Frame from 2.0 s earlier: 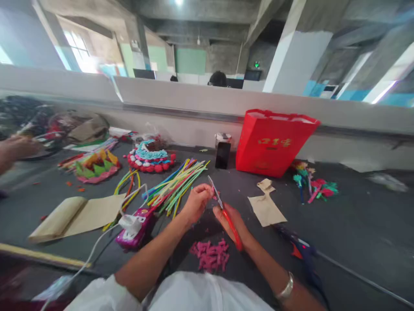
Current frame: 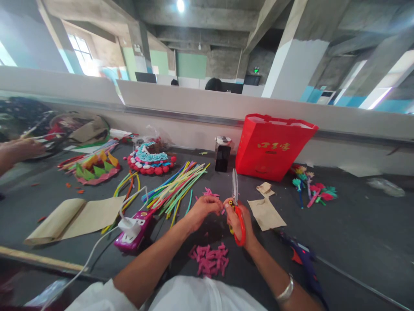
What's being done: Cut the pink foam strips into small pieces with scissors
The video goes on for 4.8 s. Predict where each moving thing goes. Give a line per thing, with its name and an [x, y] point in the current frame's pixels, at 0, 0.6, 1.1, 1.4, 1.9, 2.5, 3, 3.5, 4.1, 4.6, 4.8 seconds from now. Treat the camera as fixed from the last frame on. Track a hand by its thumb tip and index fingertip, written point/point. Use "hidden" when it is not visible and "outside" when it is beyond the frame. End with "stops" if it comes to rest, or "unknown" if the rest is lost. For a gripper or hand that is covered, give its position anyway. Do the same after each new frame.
red-handled scissors: [236, 207] [232, 208] [222, 214] stops
small pink foam strip: [222, 207] [215, 194] [214, 195] [215, 197] [215, 198] [216, 198] [216, 197] stops
left hand: [222, 209]/[224, 210] [215, 200]/[214, 200] stops
right hand: [226, 203]/[224, 208] [222, 207]/[224, 204] [215, 215]/[219, 208] [215, 214]/[218, 208] [213, 215]/[217, 208] [216, 212]/[217, 210] [213, 213]/[216, 206] [215, 212]/[214, 209] [215, 212]/[213, 209] stops

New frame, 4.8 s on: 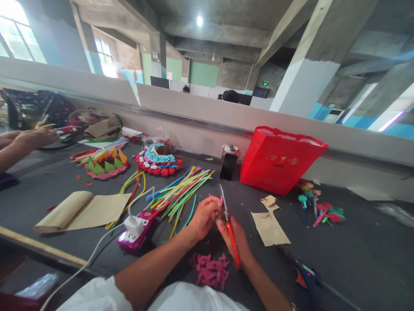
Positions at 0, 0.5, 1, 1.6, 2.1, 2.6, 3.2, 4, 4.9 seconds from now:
red-handled scissors: [228, 222] [228, 223] [237, 219] [238, 217] [241, 217] [238, 218] [226, 223] stops
small pink foam strip: [222, 202] [222, 202] [227, 213] [228, 218] [228, 219] [225, 214] [220, 202] [222, 205] [220, 200]
left hand: [222, 204]/[220, 206] [222, 205]/[221, 206] [227, 214]/[226, 216] [226, 219]/[226, 221] [227, 215]/[227, 219] [225, 212]/[224, 212] [221, 203]/[219, 203] stops
right hand: [219, 219]/[216, 213] [221, 218]/[216, 217] [229, 213]/[225, 218] [229, 213]/[227, 220] [230, 212]/[228, 217] [228, 213]/[226, 216] [218, 221]/[222, 218] [218, 220]/[220, 217] [220, 220]/[217, 219]

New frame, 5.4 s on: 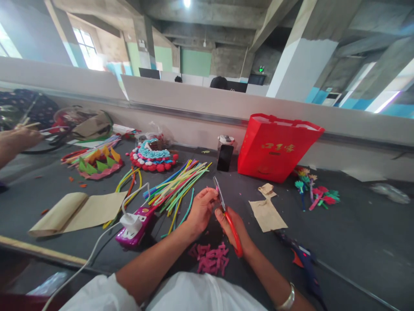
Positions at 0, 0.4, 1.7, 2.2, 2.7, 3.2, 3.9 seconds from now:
small pink foam strip: [217, 192] [218, 192] [221, 193] [223, 192] [225, 193] [225, 198] [223, 197]
left hand: [217, 194]/[216, 196] [219, 193]/[217, 195] [222, 193]/[220, 196] [224, 194]/[223, 195] [226, 194]/[223, 196] [228, 199]/[224, 200] [224, 196]/[221, 198]
right hand: [217, 211]/[214, 209] [217, 211]/[214, 208] [220, 209]/[218, 216] [221, 209]/[221, 215] [223, 207]/[221, 216] [224, 206]/[224, 220] [223, 208]/[218, 216]

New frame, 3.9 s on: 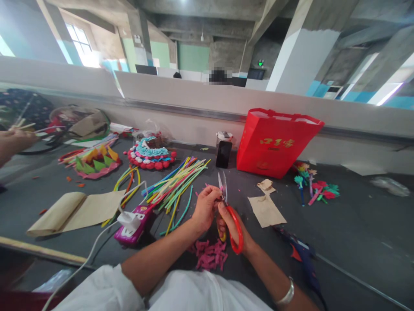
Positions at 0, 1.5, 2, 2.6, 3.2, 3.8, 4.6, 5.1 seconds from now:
red-handled scissors: [228, 209] [238, 202] [246, 199] [243, 201] [233, 204] [224, 208] stops
small pink foam strip: [221, 194] [226, 199] [225, 196] [229, 206] [222, 192] [216, 188] stops
left hand: [222, 193]/[219, 195] [227, 203]/[226, 205] [223, 200]/[224, 202] [227, 201]/[229, 205] [222, 194]/[221, 197] [217, 187]/[218, 191] stops
right hand: [220, 205]/[216, 213] [228, 198]/[227, 204] [235, 193]/[235, 198] [232, 197]/[231, 200] unknown

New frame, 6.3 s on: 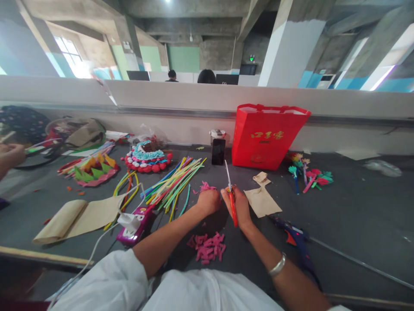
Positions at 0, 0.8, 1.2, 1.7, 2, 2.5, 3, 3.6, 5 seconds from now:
red-handled scissors: [231, 192] [232, 195] [232, 196] [231, 196] [231, 197] [218, 205] stops
small pink foam strip: hidden [217, 191] [216, 198] [218, 202] [217, 203] [205, 186] stops
left hand: [224, 204]/[216, 203] [216, 197]/[216, 199] [215, 198]/[217, 200] [217, 198]/[217, 201] [217, 199]/[217, 201] [206, 186]/[205, 189] stops
right hand: [223, 192]/[224, 193] [221, 193]/[220, 192] [221, 194]/[219, 197] [221, 195]/[219, 197] [219, 196]/[217, 198] [211, 204]/[214, 197] [212, 206]/[212, 200] [210, 204]/[213, 204] [209, 203]/[211, 202]

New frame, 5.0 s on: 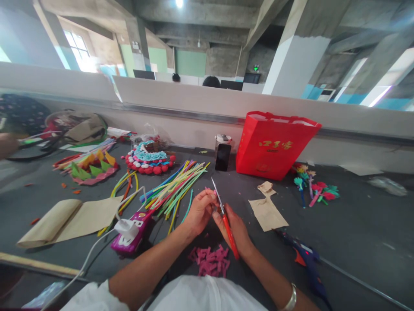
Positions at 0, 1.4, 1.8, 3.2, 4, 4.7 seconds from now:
red-handled scissors: [224, 216] [228, 213] [235, 210] [235, 207] [223, 216] [223, 217]
small pink foam strip: [215, 195] [218, 197] [222, 204] [221, 203] [215, 195] [216, 197]
left hand: [216, 196]/[215, 198] [219, 201]/[217, 202] [223, 207]/[222, 210] [222, 206]/[222, 207] [216, 195]/[215, 198] [217, 196]/[215, 198]
right hand: [215, 212]/[217, 211] [219, 209]/[218, 212] [225, 205]/[224, 212] [226, 204]/[224, 208] [217, 216]/[220, 212] [217, 213]/[219, 213]

